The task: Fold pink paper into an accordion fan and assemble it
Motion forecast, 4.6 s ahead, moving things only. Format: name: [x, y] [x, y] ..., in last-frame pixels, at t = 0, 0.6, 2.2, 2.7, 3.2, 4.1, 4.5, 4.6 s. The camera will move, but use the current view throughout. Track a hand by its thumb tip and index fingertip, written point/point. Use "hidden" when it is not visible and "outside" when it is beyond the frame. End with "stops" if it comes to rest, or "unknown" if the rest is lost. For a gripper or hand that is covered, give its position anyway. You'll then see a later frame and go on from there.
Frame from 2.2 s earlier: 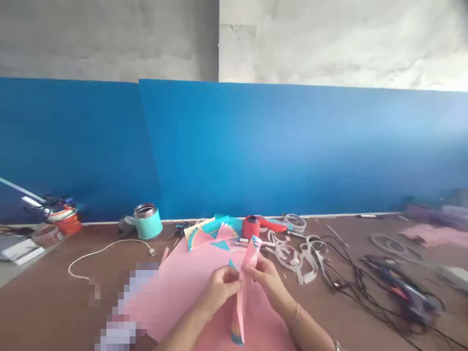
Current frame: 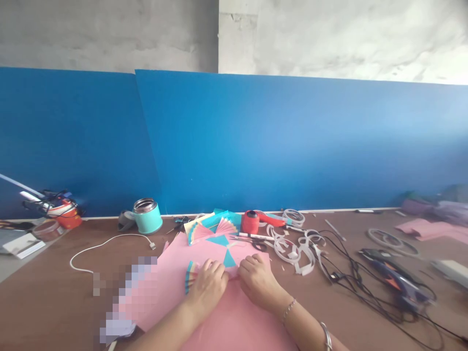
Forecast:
pink pleated paper strip with blue tips: [229, 273] [227, 274] [226, 271] [225, 272] [222, 273] [205, 277] stops
left hand: [223, 277]/[225, 282] [218, 277]/[222, 279] [222, 272]/[219, 272] [220, 270]/[214, 276] [199, 273]/[200, 284] [190, 279]/[192, 288] [183, 279]/[188, 284] [185, 278]/[186, 285]
right hand: [245, 277]/[243, 281] [254, 277]/[245, 275] [248, 267]/[242, 271] [245, 268]/[242, 272] [244, 282]/[241, 285] [216, 274]/[215, 281] stops

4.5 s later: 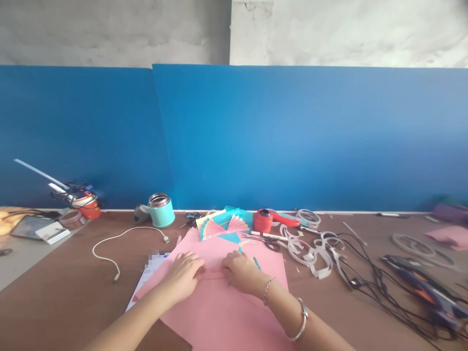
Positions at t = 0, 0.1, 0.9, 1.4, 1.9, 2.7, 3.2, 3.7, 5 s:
pink pleated paper strip with blue tips: [215, 275] [215, 275] [227, 279] [226, 277] [227, 277] [228, 276] [231, 273] [234, 273] [236, 274]
left hand: [196, 274]/[200, 279] [198, 272]/[199, 279] [212, 281]/[211, 286] [208, 278]/[207, 283] [205, 283]/[206, 280] [219, 297]/[228, 278] [232, 300]/[232, 277] [233, 298]/[233, 276] [240, 302]/[243, 275]
right hand: [228, 268]/[227, 276] [228, 268]/[228, 276] [239, 272]/[239, 281] [237, 271]/[240, 274] [238, 274]/[240, 275] [235, 273]/[238, 270] [257, 276]/[249, 270] [260, 272]/[257, 276] [260, 269]/[266, 279]

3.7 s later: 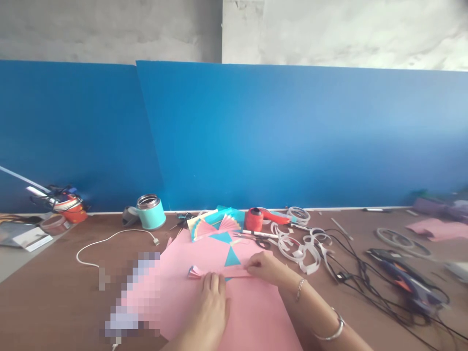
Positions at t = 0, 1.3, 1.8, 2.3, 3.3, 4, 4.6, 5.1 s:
left hand: [224, 297]/[225, 276] [231, 301]/[235, 275] [233, 300]/[235, 276] [236, 298]/[237, 275] [239, 296]/[238, 273] [240, 297]/[241, 273] [241, 294]/[244, 269] [241, 294]/[246, 269]
right hand: [251, 271]/[248, 274] [251, 268]/[257, 277] [252, 289]/[249, 276] unknown

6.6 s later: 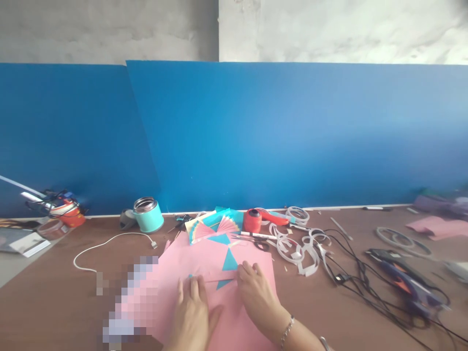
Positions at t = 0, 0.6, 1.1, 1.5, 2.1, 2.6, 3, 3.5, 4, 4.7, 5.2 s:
pink pleated paper strip with blue tips: [224, 276] [227, 265] [228, 256] [228, 277] [228, 274] [228, 276] [228, 275] [230, 273] [222, 275] stops
left hand: [214, 301]/[203, 278] [225, 254]/[227, 266] [211, 262]/[217, 261] [221, 281]/[227, 283] [224, 279]/[231, 280] [230, 273]/[235, 281] [228, 270]/[229, 276] [231, 270]/[226, 264] [230, 280]/[234, 283] [232, 303]/[238, 284] [224, 299]/[229, 280]
right hand: [243, 285]/[239, 285] [240, 270]/[236, 276] [239, 269]/[230, 259] [239, 277]/[237, 282] [250, 273]/[248, 278] [249, 270]/[244, 276] [247, 264]/[250, 274] [247, 265]/[251, 269] [248, 264]/[248, 265] [243, 294]/[232, 276] [246, 279]/[239, 280]

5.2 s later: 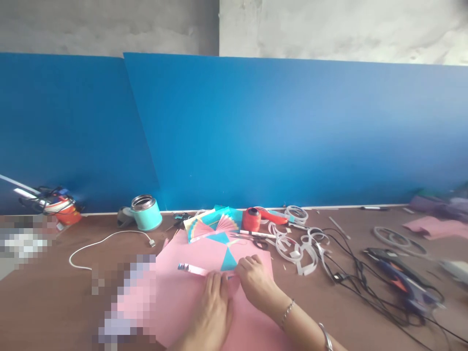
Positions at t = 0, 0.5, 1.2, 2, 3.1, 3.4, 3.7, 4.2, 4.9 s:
pink pleated paper strip with blue tips: [223, 276] [226, 272] [223, 274] [218, 278] [213, 280] [213, 278] [213, 275] [212, 276] [217, 262]
left hand: [223, 298]/[227, 279] [217, 274]/[222, 267] [213, 273]/[215, 282] [206, 276]/[208, 284] [201, 280]/[201, 290] [197, 280]/[198, 281] [198, 281]/[199, 275] [198, 278]/[202, 273] [207, 260]/[212, 264]
right hand: [245, 277]/[238, 279] [261, 274]/[253, 276] [232, 272]/[230, 277] [229, 272]/[227, 280] [230, 273]/[231, 280] [230, 271]/[231, 274] [231, 272]/[233, 270] [231, 272]/[227, 272] [231, 262]/[230, 267]

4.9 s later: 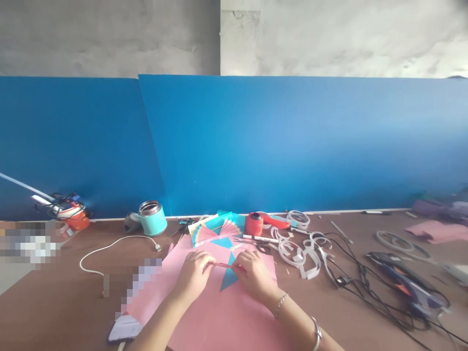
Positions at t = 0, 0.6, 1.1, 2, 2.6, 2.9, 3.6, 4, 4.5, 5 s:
pink pleated paper strip with blue tips: [222, 265] [223, 271] [227, 271] [224, 275] [220, 272] [218, 266] [222, 271] [245, 258] [254, 254] [239, 274]
pink bow-shaped paper fan with blue edging: [218, 234] [218, 234] [218, 234] [218, 234] [218, 234] [218, 234] [218, 234] [218, 234] [220, 228] [225, 260]
left hand: [212, 263]/[216, 268] [219, 264]/[221, 265] [212, 273]/[217, 249] [217, 274]/[224, 258] [215, 263]/[219, 264] [207, 258]/[209, 256] [222, 265]/[223, 270] [217, 253]/[219, 245] [221, 232]/[222, 236] [225, 254]/[221, 262]
right hand: [235, 265]/[234, 271] [226, 272]/[231, 281] [231, 272]/[233, 280] [225, 275]/[227, 285] [227, 278]/[230, 290] [231, 272]/[229, 281] [225, 272]/[225, 281] [242, 250]/[241, 257] [253, 247]/[257, 255] [235, 261]/[240, 263]

